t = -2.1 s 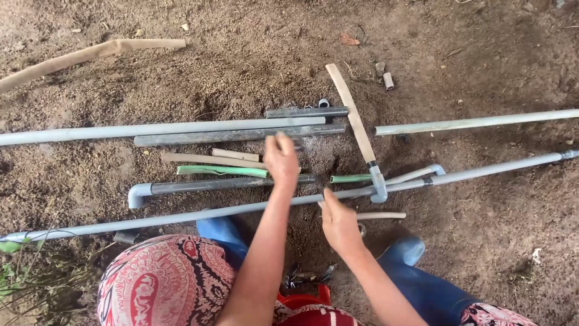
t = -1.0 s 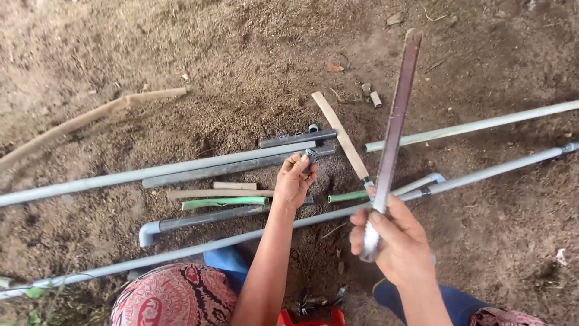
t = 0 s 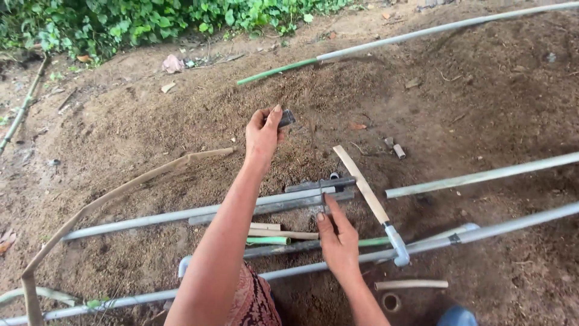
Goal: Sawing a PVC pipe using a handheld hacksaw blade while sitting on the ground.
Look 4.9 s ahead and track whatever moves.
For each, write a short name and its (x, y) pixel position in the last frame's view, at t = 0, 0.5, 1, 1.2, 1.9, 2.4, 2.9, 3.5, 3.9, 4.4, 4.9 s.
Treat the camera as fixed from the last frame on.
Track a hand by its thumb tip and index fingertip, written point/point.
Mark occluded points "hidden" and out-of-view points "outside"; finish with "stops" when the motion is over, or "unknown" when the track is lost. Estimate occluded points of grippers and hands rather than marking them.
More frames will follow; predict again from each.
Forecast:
hacksaw blade: (312, 163) (303, 157) (308, 159) (311, 155) (321, 159) (329, 149) (349, 143) (359, 143) (351, 149) (344, 153) (341, 161)
short dark PVC pipe piece: (281, 119) (285, 123) (293, 117) (298, 115) (309, 121) (320, 122) (345, 142) (353, 152) (340, 133) (334, 127) (333, 137)
left hand: (278, 110)/(278, 113) (277, 108)/(283, 116) (284, 102)/(289, 111) (290, 102)/(293, 106) (302, 108)/(307, 111) (310, 107)/(315, 117) (342, 122)/(340, 134) (347, 130)/(342, 142) (360, 131)/(340, 135) (340, 118)/(330, 123) (335, 129)/(331, 130)
right hand: (320, 218)/(326, 196) (312, 218)/(313, 199) (315, 216)/(318, 198) (317, 216)/(320, 197) (322, 219)/(328, 200) (331, 210)/(338, 190) (345, 203)/(349, 185) (346, 198)/(353, 179) (344, 201)/(349, 187) (341, 211)/(341, 193) (339, 220)/(337, 198)

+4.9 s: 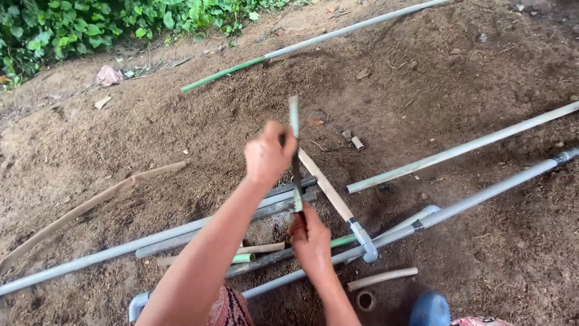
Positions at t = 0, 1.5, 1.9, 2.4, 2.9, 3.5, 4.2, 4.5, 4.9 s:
hacksaw blade: (296, 163) (285, 169) (285, 168) (308, 161) (307, 159) (283, 171) (293, 165) (302, 162) (296, 164)
short dark PVC pipe piece: (284, 139) (270, 131) (270, 131) (300, 146) (298, 143) (264, 126) (281, 133) (293, 149) (288, 147)
left hand: (285, 132)/(281, 133) (273, 124)/(269, 128) (275, 124)/(270, 127) (309, 139)/(297, 141) (306, 136)/(297, 139) (265, 114)/(264, 121) (287, 127)/(281, 129) (300, 142)/(290, 143) (292, 139)/(285, 143)
right hand: (301, 224)/(297, 201) (286, 221)/(284, 211) (290, 220)/(287, 207) (306, 210)/(301, 200) (303, 212)/(300, 201) (286, 227)/(287, 213) (295, 219)/(289, 211) (301, 213)/(294, 208) (297, 216)/(294, 204)

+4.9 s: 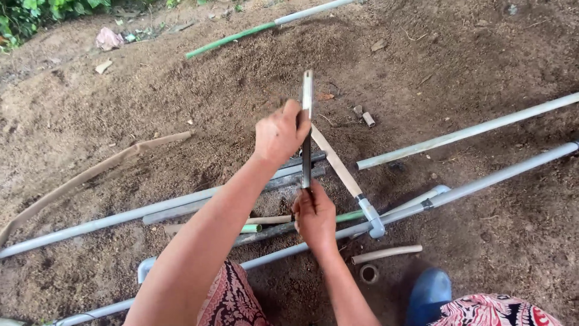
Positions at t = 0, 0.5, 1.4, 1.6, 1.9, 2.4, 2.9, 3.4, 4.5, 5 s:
hacksaw blade: (307, 139) (305, 140) (295, 142) (305, 137) (286, 143) (316, 139) (317, 140) (313, 152) (280, 169) (272, 157)
short dark PVC pipe piece: (299, 120) (299, 111) (286, 101) (299, 119) (272, 92) (316, 121) (316, 120) (314, 129) (269, 170) (250, 160)
left hand: (304, 111)/(296, 117) (306, 106)/(297, 106) (293, 95)/(283, 99) (308, 114)/(295, 116) (275, 84)/(266, 88) (312, 106)/(305, 114) (319, 113)/(310, 123) (321, 125)/(306, 130) (262, 163)/(264, 175) (244, 153)/(245, 155)
right hand: (305, 192)/(302, 180) (302, 193)/(292, 187) (295, 195)/(287, 191) (304, 187)/(296, 177) (288, 200)/(283, 188) (307, 191)/(303, 178) (310, 189)/(303, 180) (309, 194)/(299, 195) (293, 219)/(296, 207) (287, 209)/(293, 193)

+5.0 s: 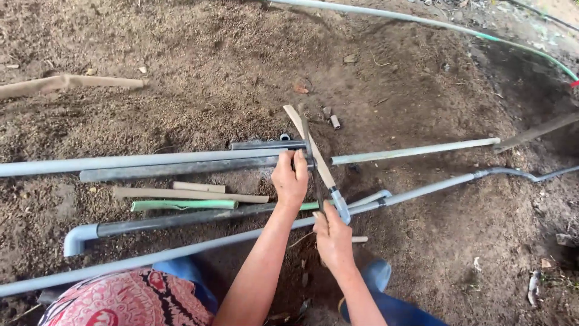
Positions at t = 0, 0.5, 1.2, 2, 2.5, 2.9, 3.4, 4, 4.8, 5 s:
hacksaw blade: (313, 165) (318, 187) (314, 194) (307, 201) (304, 194) (305, 199) (309, 192) (313, 197) (305, 201) (310, 190)
short dark PVC pipe piece: (303, 163) (305, 163) (301, 166) (294, 172) (290, 170) (290, 173) (290, 170) (300, 174) (295, 178) (301, 182)
left hand: (299, 155)/(296, 157) (299, 153)/(297, 158) (294, 156)/(296, 163) (288, 161)/(292, 168) (280, 162)/(284, 169) (282, 166)/(287, 172) (282, 158)/(288, 165) (290, 166)/(294, 174) (285, 168)/(290, 178) (291, 174)/(295, 183)
right hand: (319, 220)/(324, 205) (328, 243)/(328, 222) (322, 246)/(327, 227) (318, 253)/(324, 234) (315, 254)/(320, 236) (314, 256)/(320, 238) (326, 243)/(327, 227) (318, 247)/(323, 232) (309, 256)/(311, 242) (314, 242)/(322, 224)

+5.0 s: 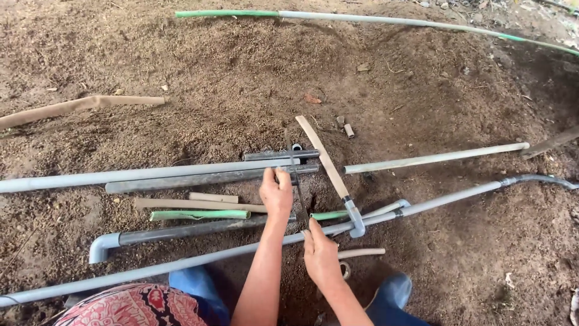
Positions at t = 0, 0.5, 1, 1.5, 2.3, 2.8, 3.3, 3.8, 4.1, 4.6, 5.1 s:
hacksaw blade: (299, 186) (298, 198) (300, 199) (304, 179) (306, 188) (307, 185) (296, 199) (303, 189) (311, 179) (303, 194) (298, 194)
short dark PVC pipe piece: (289, 178) (285, 177) (285, 179) (296, 183) (294, 181) (296, 184) (286, 183) (296, 184) (305, 190) (295, 186) (291, 189)
left hand: (278, 171)/(283, 180) (275, 167)/(283, 173) (274, 170)/(279, 178) (286, 172)/(290, 181) (297, 171)/(296, 179) (294, 175)/(296, 180) (277, 175)/(281, 181) (287, 173)/(292, 182) (299, 178)/(300, 189) (286, 176)/(292, 183) (284, 175)/(290, 184)
right hand: (306, 237)/(313, 219) (305, 251)/(309, 232) (310, 249)/(312, 231) (317, 228)/(322, 214) (302, 227)/(313, 212) (309, 230)/(315, 206) (300, 235)/(305, 215) (304, 236)/(306, 218) (309, 223)/(309, 209) (309, 231)/(306, 216) (305, 238)/(303, 222)

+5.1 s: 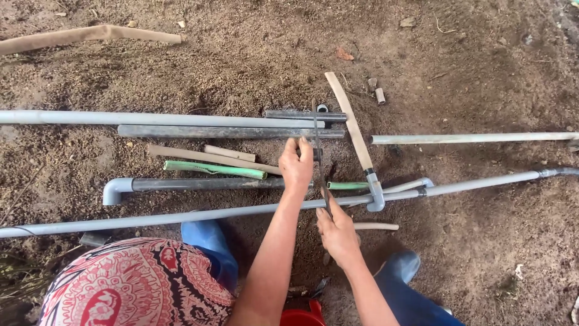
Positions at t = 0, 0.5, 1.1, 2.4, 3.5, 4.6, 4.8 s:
hacksaw blade: (320, 161) (335, 150) (337, 148) (296, 125) (301, 152) (297, 142) (302, 156)
short dark PVC pipe piece: (312, 154) (324, 154) (327, 156) (291, 123) (292, 125) stops
left hand: (306, 138)/(311, 149) (318, 141)/(320, 154) (325, 144)/(326, 151) (288, 120)/(282, 127) (288, 122)/(283, 129) stops
right hand: (323, 209)/(322, 191) (331, 199)/(331, 182) (331, 189)/(330, 173) (306, 162)/(306, 149) (316, 196)/(311, 180) (311, 183)/(308, 167) (316, 199)/(316, 183)

